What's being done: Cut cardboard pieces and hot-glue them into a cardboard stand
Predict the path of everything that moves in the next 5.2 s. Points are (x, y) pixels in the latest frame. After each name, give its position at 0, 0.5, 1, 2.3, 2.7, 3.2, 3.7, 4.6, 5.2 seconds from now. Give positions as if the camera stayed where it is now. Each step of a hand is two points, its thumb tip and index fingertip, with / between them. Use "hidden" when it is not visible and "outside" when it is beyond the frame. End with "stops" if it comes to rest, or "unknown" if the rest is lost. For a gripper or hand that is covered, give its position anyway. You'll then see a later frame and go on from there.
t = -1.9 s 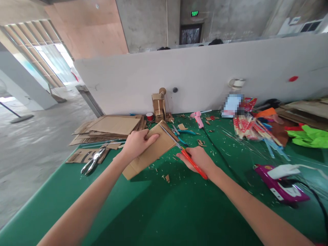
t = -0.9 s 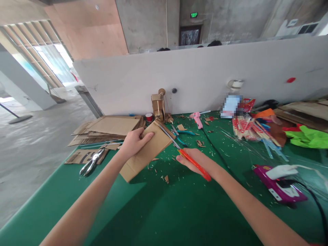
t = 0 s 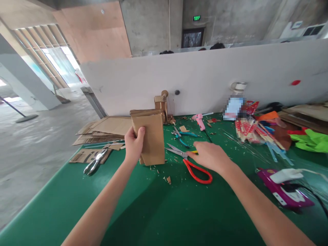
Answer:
scissors with red and yellow handles: (191, 159) (193, 168) (193, 168) (193, 168) (190, 159) (197, 146) (189, 157) (194, 152) (182, 147)
rectangular cardboard piece: (150, 139) (161, 144) (164, 143) (151, 134) (148, 130) (142, 134) (138, 136) (133, 151) (144, 181)
left hand: (143, 128)/(142, 135) (157, 137)/(155, 135) (162, 137)/(158, 135) (154, 131)/(149, 126) (149, 137)/(146, 137) (140, 136)/(147, 136) (148, 134)/(146, 131) (144, 144)/(148, 138) (157, 172)/(158, 164)
right hand: (187, 154)/(191, 152) (167, 133)/(164, 130) (172, 131)/(168, 125) (189, 151)/(189, 145) (199, 171)/(198, 159) (191, 154)/(195, 157) (191, 166)/(183, 165) (195, 157)/(187, 157) (175, 157)/(181, 152)

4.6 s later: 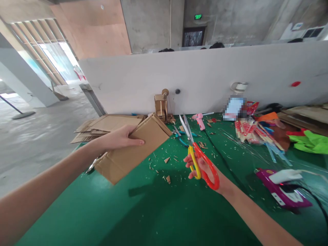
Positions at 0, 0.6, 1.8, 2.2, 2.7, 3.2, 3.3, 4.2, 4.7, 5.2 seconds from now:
scissors with red and yellow handles: (196, 152) (183, 147) (196, 158) (196, 159) (191, 159) (189, 161) (188, 161) (193, 154) (191, 154) (188, 157)
rectangular cardboard piece: (133, 150) (145, 180) (138, 155) (141, 158) (144, 165) (146, 167) (146, 167) (149, 193) stops
rectangular cardboard piece: hidden hidden (148, 160) hidden hidden hidden hidden (140, 157) (136, 147) (141, 155)
left hand: (144, 143)/(148, 136) (157, 172)/(158, 163) (139, 142)/(133, 147) (144, 147)/(136, 151) (151, 153)/(141, 157) (152, 155)/(143, 159) (153, 155)/(144, 159) (147, 155)/(138, 152) (141, 143)/(141, 134) (146, 152)/(143, 148)
right hand: (196, 157)/(188, 157) (176, 156)/(181, 152) (194, 158)/(200, 166) (193, 154)/(196, 166) (186, 165)/(196, 167) (184, 164)/(195, 168) (184, 164)/(194, 169) (188, 160)/(197, 162) (184, 163)/(188, 163) (181, 164)/(187, 164)

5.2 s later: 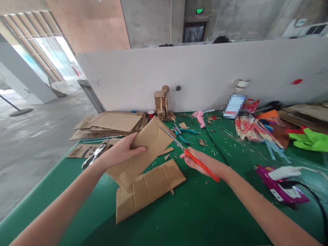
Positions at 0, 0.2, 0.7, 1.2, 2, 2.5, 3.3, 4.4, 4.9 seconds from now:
scissors with red and yellow handles: (189, 153) (186, 153) (186, 155) (187, 157) (187, 158) (194, 144) (187, 151) (194, 144) (208, 158)
rectangular cardboard piece: (141, 152) (144, 154) (144, 158) (145, 159) (147, 167) (144, 193) (144, 195) (144, 195) (146, 189)
left hand: (147, 148)/(143, 144) (150, 151)/(145, 149) (150, 154)/(147, 150) (151, 156)/(149, 151) (156, 161)/(153, 157) (157, 176)/(155, 165) (174, 152)/(170, 144) unknown
right hand: (182, 161)/(188, 161) (180, 158)/(188, 160) (180, 160)/(189, 164) (180, 162)/(190, 166) (178, 160)/(187, 167) (187, 147)/(194, 155) (184, 156)/(193, 157) (192, 150)/(196, 145) unknown

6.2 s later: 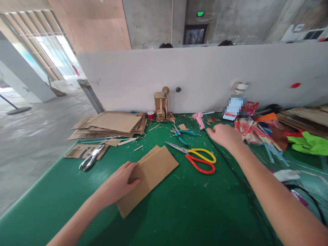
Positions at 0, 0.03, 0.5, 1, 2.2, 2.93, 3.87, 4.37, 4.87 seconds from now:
rectangular cardboard piece: (148, 179) (149, 179) (152, 185) (156, 187) stops
pair of wooden chopsticks: hidden hidden (241, 128) (242, 100) (131, 135) (131, 135) (189, 141) (191, 145) (155, 166)
clear plastic chopstick wrapper: hidden hidden (241, 128) (242, 97) (133, 134) (131, 134) hidden hidden hidden
left hand: (137, 177)/(139, 167) (139, 177)/(140, 166) (143, 184)/(144, 171) (154, 174)/(154, 159) (131, 136)/(132, 136) (139, 137)/(136, 149) unknown
right hand: (209, 132)/(216, 135) (214, 126)/(220, 129) (241, 131)/(252, 131) (234, 114)/(232, 110) (187, 161)/(185, 153) (184, 163)/(181, 156) (211, 131)/(208, 140) (212, 138)/(208, 145) (176, 151)/(173, 158)

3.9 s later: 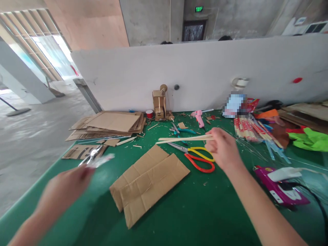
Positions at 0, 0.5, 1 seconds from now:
pair of wooden chopsticks: (187, 139) (189, 144) (152, 166)
right hand: (209, 129)/(207, 138) (211, 136)/(207, 143) (174, 150)/(171, 158)

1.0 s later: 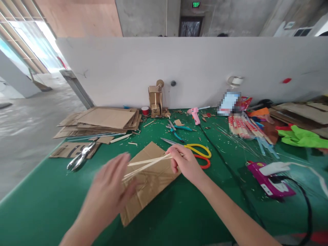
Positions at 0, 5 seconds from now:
pair of wooden chopsticks: (148, 164) (119, 140)

